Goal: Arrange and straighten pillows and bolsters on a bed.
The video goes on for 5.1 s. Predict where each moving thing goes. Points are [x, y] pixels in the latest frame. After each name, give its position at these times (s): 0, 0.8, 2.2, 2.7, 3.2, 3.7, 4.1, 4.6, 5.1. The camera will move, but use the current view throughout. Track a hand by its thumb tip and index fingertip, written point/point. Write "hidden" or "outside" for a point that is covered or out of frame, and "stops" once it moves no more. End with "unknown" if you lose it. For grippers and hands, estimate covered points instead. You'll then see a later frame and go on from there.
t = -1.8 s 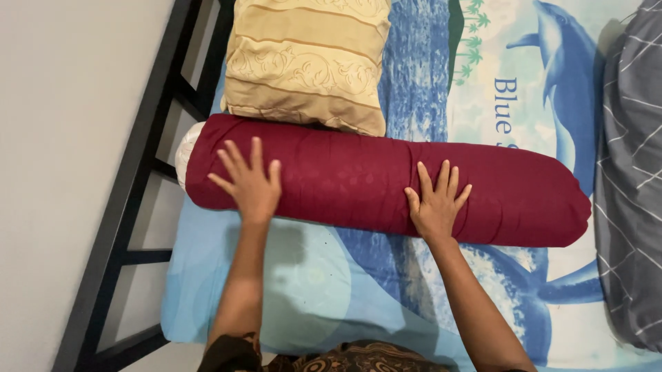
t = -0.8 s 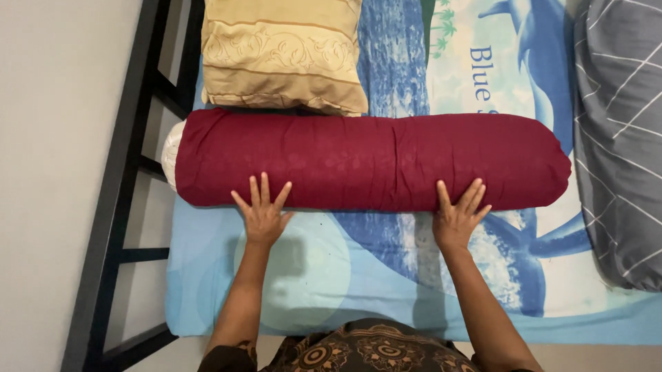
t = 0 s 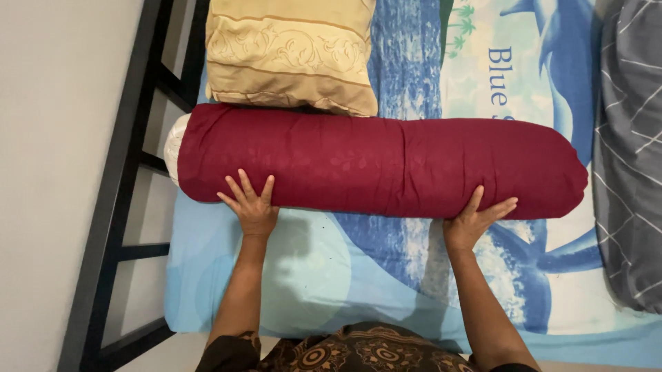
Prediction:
maroon bolster: [376, 165] [375, 161] [370, 147] [357, 164] stops
gray bolster with white lines: [633, 145] [633, 145] [633, 145] [633, 145] [633, 145] [633, 145] [633, 145] [633, 145] [642, 124]
left hand: [269, 193]/[271, 172] [273, 181]/[295, 164] [316, 193]/[297, 146] [388, 214]/[376, 172] [538, 267]/[553, 229] [652, 300]/[652, 263] outside/[661, 269] outside [642, 271]/[649, 261]
right hand: [452, 199]/[481, 184] [434, 191]/[419, 175] [435, 179]/[421, 154] [463, 206]/[488, 174] [619, 258]/[653, 234] outside outside outside outside

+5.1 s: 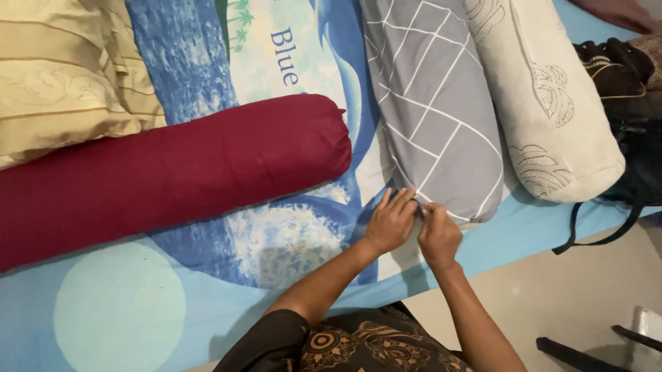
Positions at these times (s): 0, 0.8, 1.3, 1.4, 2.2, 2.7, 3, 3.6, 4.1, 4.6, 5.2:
gray bolster with white lines: [427, 83] [402, 89] [396, 116] [397, 125] [397, 117] [405, 102] [397, 108] [397, 101] [401, 105] [410, 110] [411, 139]
left hand: [413, 215]/[414, 204] [331, 240]/[323, 211] [299, 280]/[303, 257] [296, 291]/[301, 266] [309, 276]/[307, 244] [337, 233]/[323, 202] [361, 234]/[345, 195] [385, 165]/[356, 139] [374, 160]/[374, 146] [382, 137]/[380, 138] [364, 170]/[361, 167]
right hand: [426, 211]/[428, 207] [328, 232]/[333, 228] [309, 274]/[311, 272] [307, 285]/[309, 281] [335, 252]/[344, 244] [376, 207]/[388, 191] [397, 178]/[417, 161] [412, 140]/[434, 142] [423, 126]/[426, 124] [456, 120]/[455, 120] [452, 167]/[453, 168]

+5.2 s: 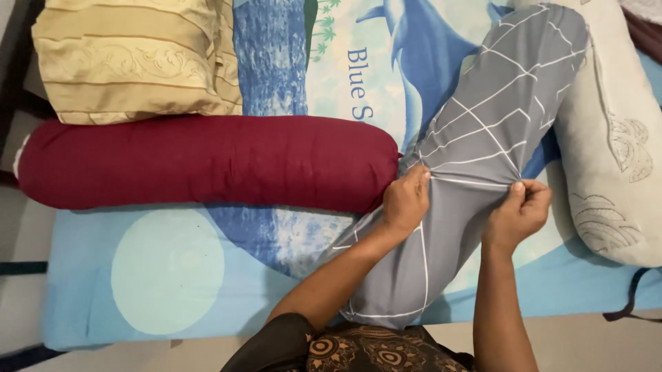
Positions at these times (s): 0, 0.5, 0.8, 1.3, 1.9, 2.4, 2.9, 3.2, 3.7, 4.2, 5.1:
gray bolster with white lines: [474, 155] [470, 200] [434, 217] [426, 221] [443, 227] [455, 234] [424, 271] [408, 283] [335, 288] [256, 281] [271, 292]
left hand: [428, 174]/[426, 171] [413, 208]/[414, 202] [375, 217]/[378, 214] [377, 315]/[373, 260] [372, 308]/[375, 275] [360, 302]/[363, 287] [317, 290]/[318, 279] [288, 282]/[287, 272] [204, 263]/[202, 251] [113, 254]/[112, 245] [174, 270]/[160, 256]
right hand: [519, 184]/[520, 185] [512, 254]/[511, 254] [462, 262]/[463, 265] [435, 250]/[438, 252] [459, 253]/[442, 227] [474, 238]/[475, 233] [456, 235]/[457, 232] [434, 247]/[435, 242] [340, 249]/[342, 240] [233, 247]/[235, 241] [293, 305]/[295, 283]

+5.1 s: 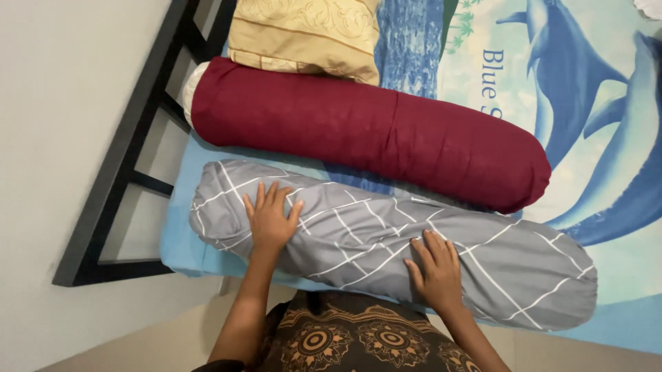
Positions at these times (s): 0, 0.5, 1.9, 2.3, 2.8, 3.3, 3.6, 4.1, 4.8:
gray bolster with white lines: [388, 244] [391, 247] [358, 221] [349, 220] [353, 214] [352, 213] [401, 225] stops
left hand: [301, 203]/[288, 188] [307, 211]/[303, 197] [250, 163]/[250, 160] [238, 164]/[238, 163] [291, 174]/[280, 155] [338, 196]/[326, 171] [337, 195]/[326, 172] [339, 197]/[329, 174] [493, 281]/[497, 248]
right hand: [407, 261]/[415, 241] [459, 243]/[472, 223] [454, 204]/[449, 206] [442, 201]/[439, 203] [404, 207]/[412, 191] [378, 215]/[391, 188] [378, 213]/[389, 186] [381, 213]/[394, 188] [486, 299]/[499, 273]

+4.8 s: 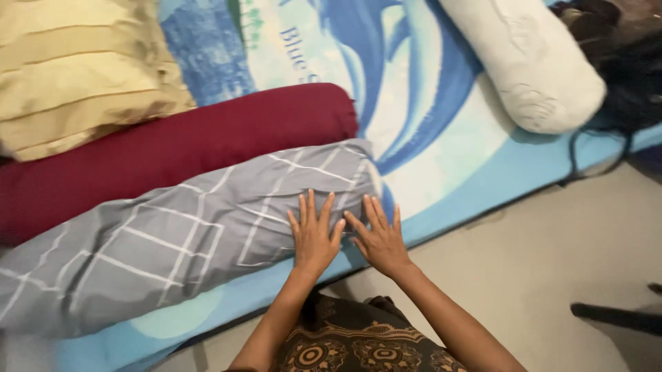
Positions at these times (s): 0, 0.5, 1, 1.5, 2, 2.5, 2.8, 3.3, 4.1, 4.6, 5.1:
white patterned bolster: [517, 41] [517, 41] [517, 41] [517, 41] [508, 38] [512, 37] [498, 42] [501, 44] [498, 52] [475, 93] [473, 89]
left hand: [343, 222]/[330, 193] [453, 219]/[450, 186] [490, 177]/[488, 149] [504, 146]/[503, 122] [561, 120]/[564, 92] [568, 96]/[559, 73] [564, 95]/[551, 72] [542, 93]/[509, 87] [504, 97]/[500, 105] [473, 140]/[469, 145] [469, 159]/[451, 139]
right hand: [353, 239]/[347, 213] [462, 229]/[470, 202] [509, 187]/[522, 162] [547, 136]/[566, 113] [584, 93]/[604, 67] [582, 87]/[591, 69] [579, 82]/[596, 54] [577, 81]/[595, 56] [563, 96]/[581, 67] [502, 179]/[510, 157] [499, 164]/[509, 142]

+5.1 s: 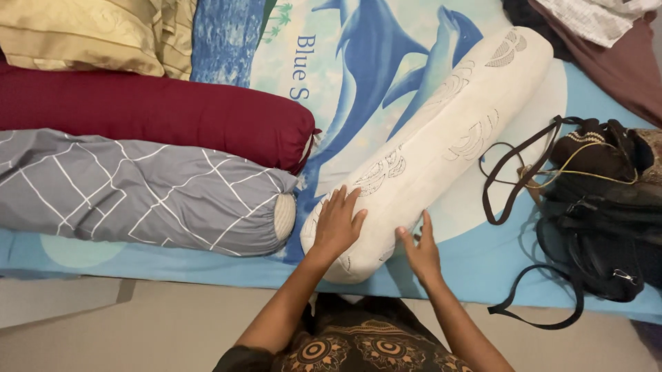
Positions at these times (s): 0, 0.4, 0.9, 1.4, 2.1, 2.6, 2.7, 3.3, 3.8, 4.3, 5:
white patterned bolster: [434, 148] [434, 153] [431, 154] [426, 145] [389, 136] [388, 138] [389, 139] [375, 127] [322, 122] [238, 150] [216, 145]
left hand: [364, 213]/[357, 188] [404, 176]/[394, 150] [423, 158]/[391, 141] [419, 150]/[384, 135] [378, 147]/[346, 133] [386, 145]/[356, 126] [386, 147]/[357, 126] [377, 142]/[341, 121] [322, 135]/[280, 119] [257, 171]/[219, 173] [241, 147]/[218, 123]
right hand: [399, 229]/[426, 211] [425, 188]/[447, 176] [444, 167]/[465, 174] [436, 151]/[447, 136] [394, 139]/[423, 122] [391, 143]/[424, 115] [394, 138]/[429, 121] [386, 131]/[395, 98] [332, 121]/[329, 69] [252, 153]/[215, 110] [250, 151]/[230, 122]

